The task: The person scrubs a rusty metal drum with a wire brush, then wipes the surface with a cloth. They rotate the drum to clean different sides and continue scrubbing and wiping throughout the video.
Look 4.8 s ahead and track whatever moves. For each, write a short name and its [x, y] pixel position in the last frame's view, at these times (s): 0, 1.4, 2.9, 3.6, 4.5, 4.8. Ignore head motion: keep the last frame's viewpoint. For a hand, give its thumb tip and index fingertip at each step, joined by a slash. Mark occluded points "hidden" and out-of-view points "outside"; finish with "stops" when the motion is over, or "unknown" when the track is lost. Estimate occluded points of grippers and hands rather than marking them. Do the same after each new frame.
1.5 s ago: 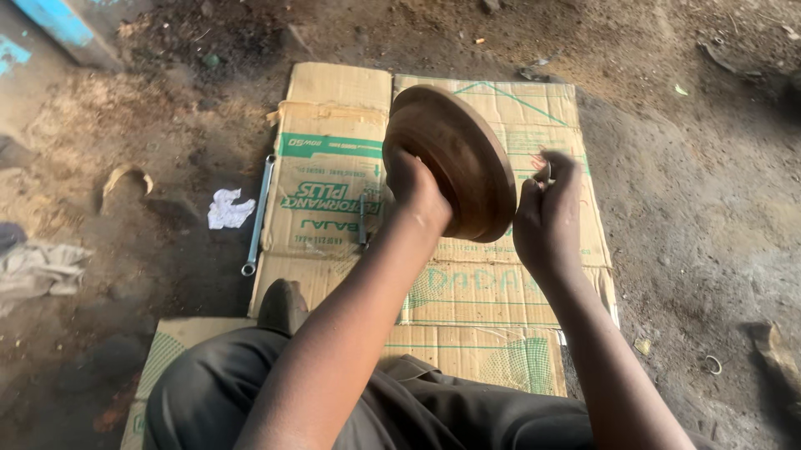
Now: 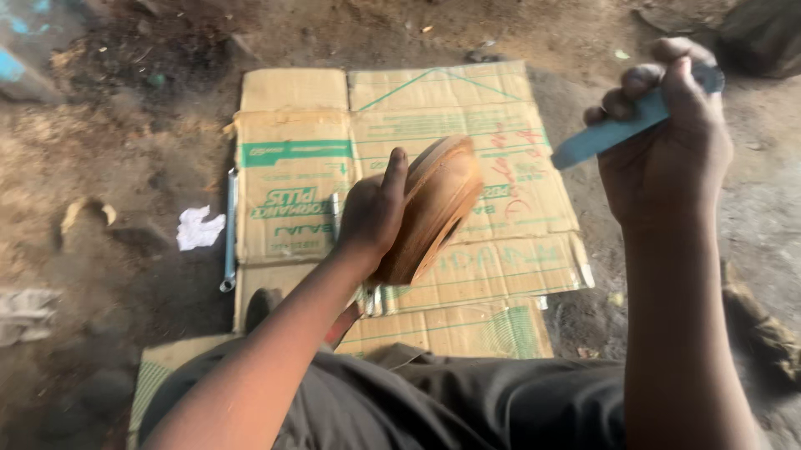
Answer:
rusty metal brake drum: [427, 210] [443, 220] [451, 207] [450, 205] [448, 201] [442, 209]
flat metal scraper blade: [632, 120] [471, 164] [511, 155] [520, 150] [488, 158] [476, 161]
left hand: [406, 152]/[407, 202] [431, 153]/[434, 183] [445, 149]/[448, 194] [459, 150]/[439, 206] [448, 135]/[426, 187] [450, 134]/[432, 182]
right hand: [700, 63]/[658, 78] [541, 134]/[544, 174] [583, 105]/[574, 144] [597, 109]/[569, 142] [520, 141]/[518, 171] [544, 136]/[540, 173]

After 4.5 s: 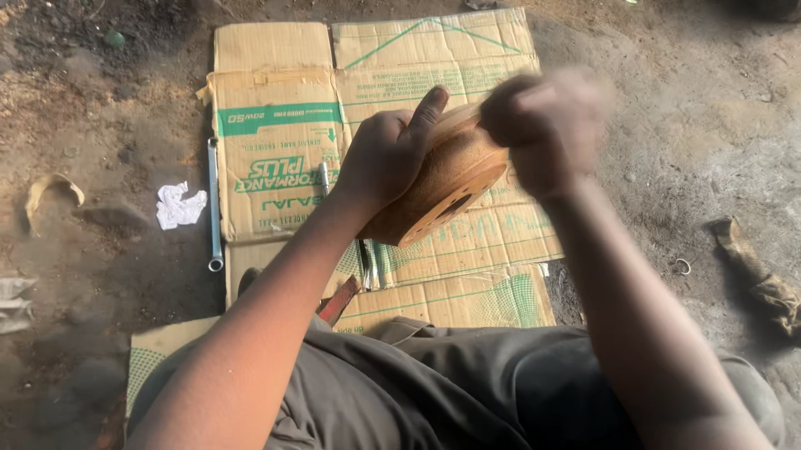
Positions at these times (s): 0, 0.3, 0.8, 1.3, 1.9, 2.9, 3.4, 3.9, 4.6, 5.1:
rusty metal brake drum: [438, 179] [432, 187] [435, 185] [443, 180] [444, 176] [400, 199] [398, 181] [392, 165] stops
flat metal scraper blade: [481, 130] [468, 134] [528, 123] [568, 104] [551, 115] [470, 145] [419, 163] [407, 129] [434, 95] [423, 96]
left hand: [436, 104]/[414, 164] [438, 104]/[420, 158] [433, 112]/[419, 167] [427, 112]/[426, 159] [418, 114]/[428, 154] [403, 89]/[419, 144] [388, 83]/[409, 134] [374, 78]/[359, 124] [387, 90]/[376, 122] [388, 82]/[382, 118]
right hand: [516, 109]/[514, 142] [545, 101]/[539, 145] [618, 35]/[598, 77] [683, 23]/[655, 42] [647, 21]/[616, 71] [457, 106]/[431, 129] [467, 112]/[447, 114] [404, 103]/[419, 109] [443, 90]/[465, 28] [424, 91]/[441, 40]

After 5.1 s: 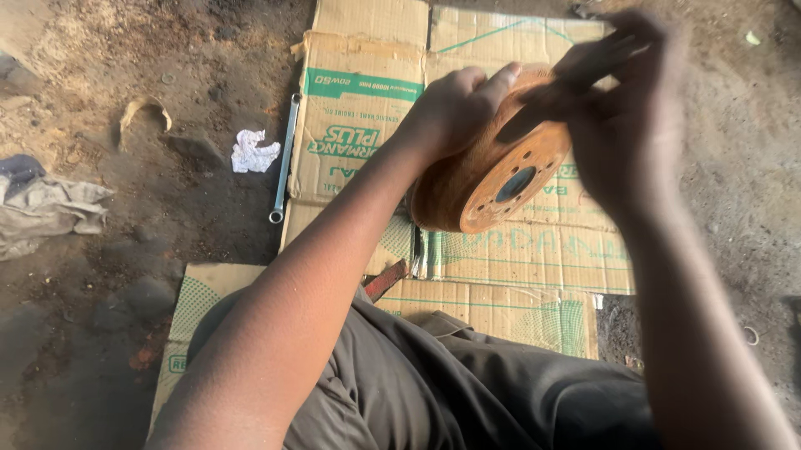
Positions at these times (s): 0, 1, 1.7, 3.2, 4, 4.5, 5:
rusty metal brake drum: [491, 153] [485, 152] [485, 157] [466, 143] stops
flat metal scraper blade: [563, 87] [576, 89] [548, 126] [541, 119] [482, 179] [491, 145] [489, 145]
left hand: [512, 66]/[488, 103] [489, 66]/[491, 113] [503, 63]/[503, 111] [458, 61]/[429, 119] [467, 56]/[432, 114] [465, 53]/[437, 108] [474, 53]/[444, 107]
right hand: [562, 82]/[612, 29] [574, 102]/[614, 66] [518, 129]/[541, 104] [544, 122]/[581, 93] [485, 144]/[495, 126] [511, 136]/[522, 131] [508, 132]/[505, 130]

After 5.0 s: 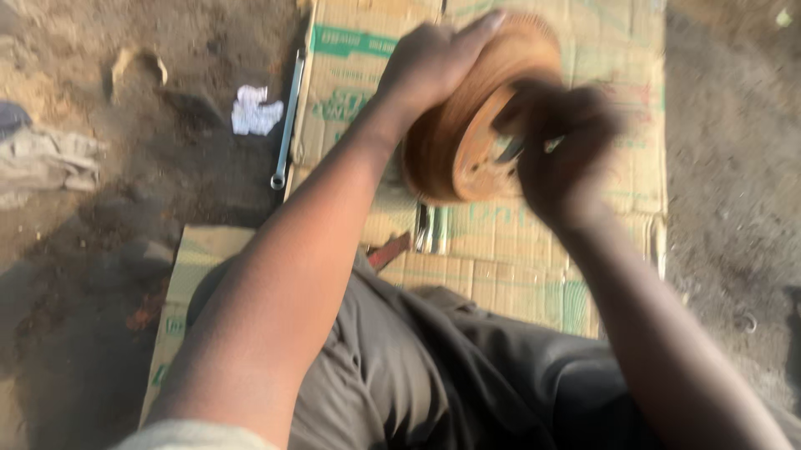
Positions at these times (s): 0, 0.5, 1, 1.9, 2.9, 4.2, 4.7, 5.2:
rusty metal brake drum: [481, 110] [480, 113] [489, 118] [501, 126] [495, 112] stops
flat metal scraper blade: [513, 115] [489, 123] [506, 113] [499, 174] [537, 129] [588, 92] [571, 114] [532, 150]
left hand: [500, 13]/[461, 73] [511, 27]/[463, 83] [538, 34]/[487, 86] [552, 63]/[498, 79] [527, 36]/[488, 74] [498, 22]/[483, 72] [510, 24]/[484, 86] [511, 23]/[478, 78]
right hand: [535, 101]/[533, 99] [509, 114]/[502, 111] [529, 104]/[545, 105] [558, 109]/[545, 159] [633, 101]/[588, 140] [706, 42]/[642, 93] [701, 34]/[644, 85] [604, 80]/[556, 119]

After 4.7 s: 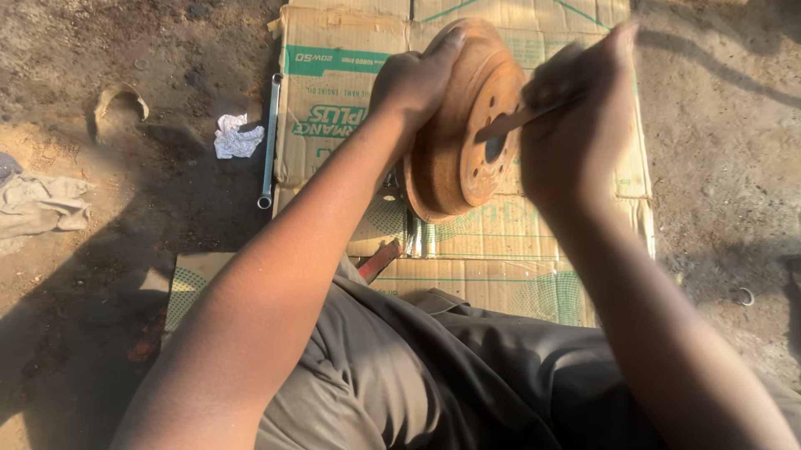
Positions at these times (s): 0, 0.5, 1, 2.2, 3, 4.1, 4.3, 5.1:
rusty metal brake drum: [464, 122] [460, 123] [461, 120] [464, 120] [476, 145] [475, 139] [476, 141] [497, 135]
flat metal scraper blade: [523, 116] [491, 154] [503, 129] [519, 132] [607, 112] [519, 124] [546, 138] [569, 148]
left hand: [460, 34]/[447, 94] [462, 32]/[441, 87] [454, 35]/[437, 83] [456, 41]/[443, 99] [476, 52]/[457, 115] [474, 50]/[450, 115] [468, 45]/[453, 117] [499, 51]/[486, 117]
right hand: [633, 29]/[588, 81] [548, 81]/[510, 122] [598, 76]/[559, 123] [598, 91]/[548, 103] [631, 66]/[629, 57] [546, 132]/[531, 145] [544, 139]/[557, 152] [560, 159]/[595, 151]

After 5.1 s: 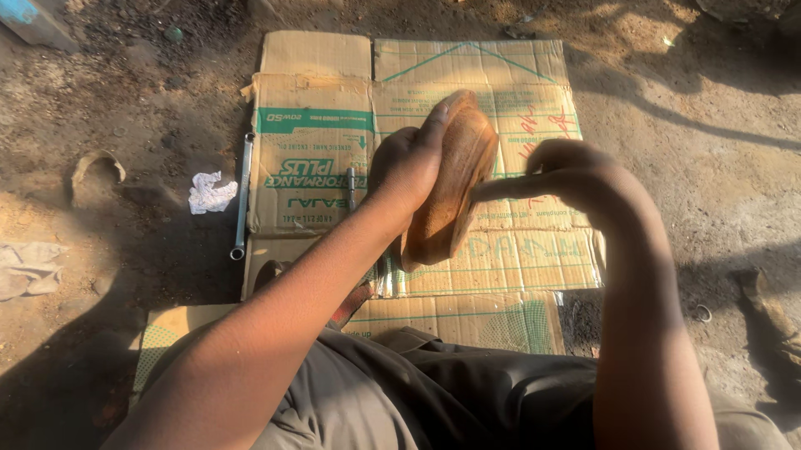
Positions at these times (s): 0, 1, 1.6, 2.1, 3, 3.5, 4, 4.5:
rusty metal brake drum: [449, 180] [446, 179] [443, 175] [442, 175] [439, 176] [440, 177] [478, 191] [514, 196]
flat metal scraper blade: [516, 188] [514, 161] [502, 157] [481, 191] [506, 177] [518, 180] hidden hidden
left hand: [441, 110]/[439, 164] [434, 104]/[433, 163] [427, 102]/[429, 160] [423, 99]/[426, 158] [417, 97]/[425, 157] [429, 107]/[431, 156] [483, 120]/[515, 147] [441, 183]/[399, 148]
right hand: [508, 198]/[539, 189] [522, 164]/[535, 149] [506, 161]/[517, 150] [488, 191]/[506, 183] [514, 178]/[523, 169] [524, 175]/[535, 170] [468, 210]/[512, 121] [573, 220]/[555, 143]

